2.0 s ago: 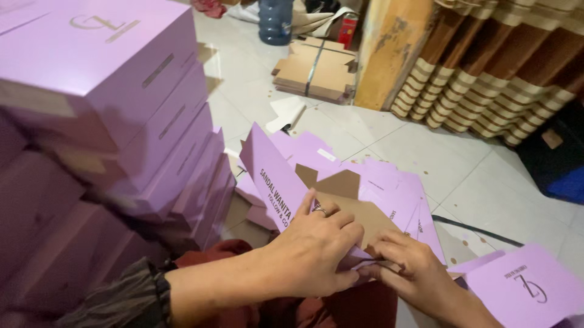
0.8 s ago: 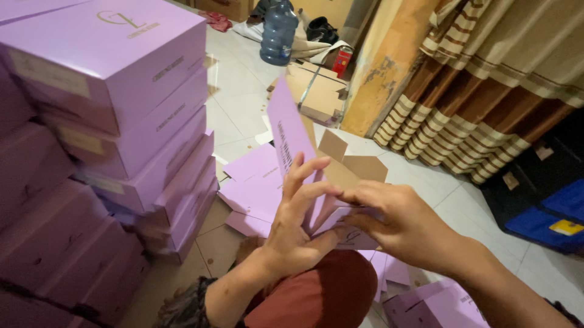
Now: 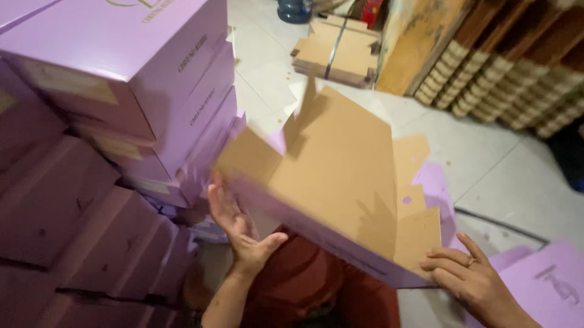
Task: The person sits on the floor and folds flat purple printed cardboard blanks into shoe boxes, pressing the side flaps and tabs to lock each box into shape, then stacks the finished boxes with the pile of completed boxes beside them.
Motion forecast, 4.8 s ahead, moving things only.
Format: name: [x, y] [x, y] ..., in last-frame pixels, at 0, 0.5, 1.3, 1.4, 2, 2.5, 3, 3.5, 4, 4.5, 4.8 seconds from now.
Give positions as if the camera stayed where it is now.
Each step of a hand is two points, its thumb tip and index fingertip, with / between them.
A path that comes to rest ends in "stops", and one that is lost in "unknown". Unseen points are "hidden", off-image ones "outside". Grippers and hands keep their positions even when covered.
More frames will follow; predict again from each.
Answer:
purple cardboard shoe box blank: [338, 187] [314, 229] [323, 266] [324, 267] [337, 277] [359, 280] [361, 284] [359, 272] [355, 247] [359, 244] [366, 245]
left hand: [290, 233]/[218, 185] [281, 290]/[284, 283] [296, 314]/[299, 291] [306, 307]/[302, 295] outside/[379, 315] [371, 323]/[361, 317] outside outside/[386, 318] [366, 326]/[370, 325] [395, 311]/[400, 310] [403, 321]/[407, 316]
right hand: [443, 278]/[440, 276] [412, 275]/[400, 253] outside outside outside outside outside outside/[405, 319] outside [408, 318]/[416, 315] [412, 318]/[399, 311]

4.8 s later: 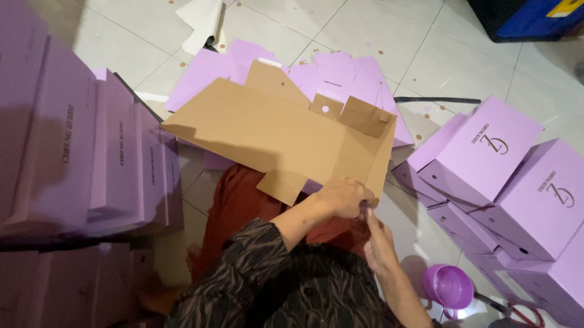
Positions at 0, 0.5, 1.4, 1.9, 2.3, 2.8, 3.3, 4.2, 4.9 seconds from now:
purple cardboard shoe box blank: [292, 141] [304, 141] [315, 146] [322, 152] [330, 158] [335, 166] [348, 172] [363, 187] [360, 194]
left hand: [360, 213]/[364, 205] [360, 211]/[352, 210] [368, 204]/[363, 202] [372, 212]/[367, 211] [370, 220]/[366, 220] [366, 242]/[369, 230] [356, 241]/[346, 225] [361, 253]/[363, 257] [369, 257]/[365, 261]
right hand: [368, 206]/[353, 205] [356, 204]/[350, 202] [363, 213]/[365, 210] [362, 222]/[362, 220] [363, 233]/[364, 230] [363, 244]/[387, 233] [374, 242]/[374, 239] [382, 252]/[383, 251] [384, 253]/[382, 254]

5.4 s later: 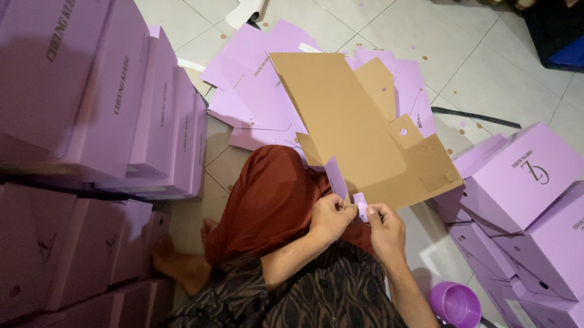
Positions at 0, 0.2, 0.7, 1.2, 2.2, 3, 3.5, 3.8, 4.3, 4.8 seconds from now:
purple cardboard shoe box blank: [356, 138] [357, 139] [359, 139] [363, 141] [368, 132] [400, 129] [404, 151] [402, 158] [410, 170] [404, 175]
left hand: [355, 207]/[344, 214] [356, 209]/[346, 216] [357, 209]/[350, 215] [359, 207]/[362, 209] [369, 201]/[371, 204] [379, 217]/[380, 216] [390, 221]/[390, 222] [383, 224]/[381, 224] [375, 227]/[370, 235] [369, 230]/[367, 230]
right hand: [370, 206]/[366, 209] [371, 208]/[368, 211] [371, 210]/[367, 211] [377, 214]/[368, 210] [383, 213]/[378, 207] [389, 223]/[387, 223] [388, 231]/[385, 228] [379, 233]/[380, 232] [377, 235]/[373, 234] [370, 240]/[375, 243]

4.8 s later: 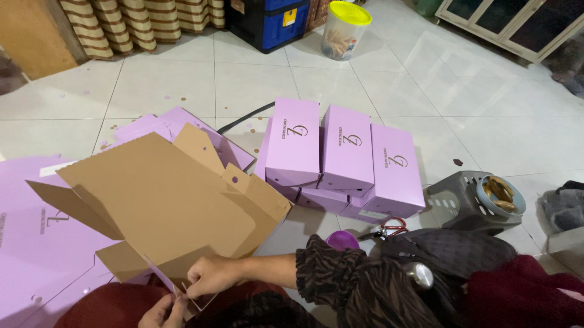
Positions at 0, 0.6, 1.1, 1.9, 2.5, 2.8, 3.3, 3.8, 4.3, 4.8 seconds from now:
purple cardboard shoe box blank: [169, 205] [171, 206] [168, 208] [169, 214] [159, 223] [154, 217] [183, 230] [169, 192] [105, 183] [65, 194]
left hand: [187, 285]/[188, 285] [189, 275]/[195, 275] [187, 285]/[185, 284] [174, 309]/[178, 321] [165, 314]/[155, 327] [151, 320]/[148, 324] outside/[111, 308] outside outside outside
right hand: [188, 298]/[199, 293] [186, 305]/[189, 301] [184, 307]/[190, 302] [178, 303]/[184, 306] [185, 304]/[180, 300] [233, 207]/[232, 192] [276, 192]/[264, 201] [248, 192]/[238, 191] [214, 186]/[208, 184] [200, 185]/[204, 166]

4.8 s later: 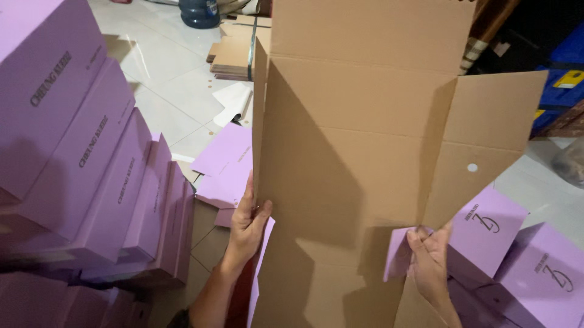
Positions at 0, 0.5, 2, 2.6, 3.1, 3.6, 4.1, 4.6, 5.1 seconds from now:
purple cardboard shoe box blank: [351, 187] [350, 183] [359, 169] [360, 168] [360, 187] [340, 234] [352, 227] [345, 227] [329, 217]
left hand: [269, 204]/[252, 171] [266, 204]/[280, 189] [261, 182]/[227, 56] [255, 87]/[247, 22] [281, 190]/[262, 94] [280, 235]/[277, 165] [278, 186]/[264, 157] [286, 207]/[277, 189] [268, 192]/[258, 209]
right hand: [414, 233]/[424, 222] [412, 229]/[409, 207] [504, 172]/[528, 90] [488, 155]/[534, 52] [437, 209]/[512, 128] [405, 251]/[442, 194] [479, 246]/[467, 211] [482, 231]/[463, 204] [437, 204]/[464, 181]

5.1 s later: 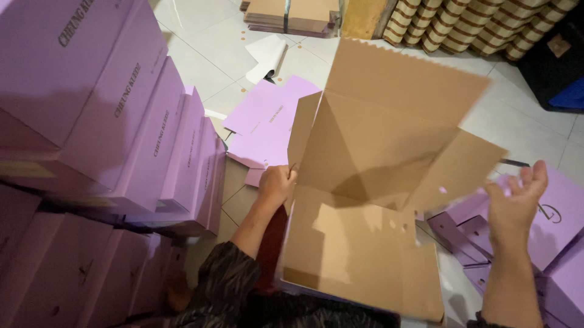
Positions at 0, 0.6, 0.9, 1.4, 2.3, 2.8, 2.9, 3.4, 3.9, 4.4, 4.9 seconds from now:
purple cardboard shoe box blank: [365, 187] [332, 179] [350, 183] [344, 186] [412, 192] [411, 190] [411, 191] [397, 187] [364, 190] [359, 184] [337, 172]
left hand: [305, 157]/[294, 172] [303, 197]/[275, 158] [315, 216]/[298, 157] [328, 203]/[322, 190] [338, 231]/[355, 202] [352, 249]/[355, 204] [354, 251]/[354, 204] [346, 230]/[340, 202] [320, 209]/[316, 197] [311, 225]/[296, 199] [285, 214]/[275, 188]
right hand: [488, 185]/[526, 162] [359, 243]/[356, 222] [392, 246]/[389, 226] [401, 259]/[400, 236] [364, 254]/[362, 231] [360, 249]/[358, 232] [359, 249]/[357, 233] [346, 256]/[344, 243] [331, 255]/[333, 251] [318, 246]/[319, 241] [285, 252]/[287, 233]

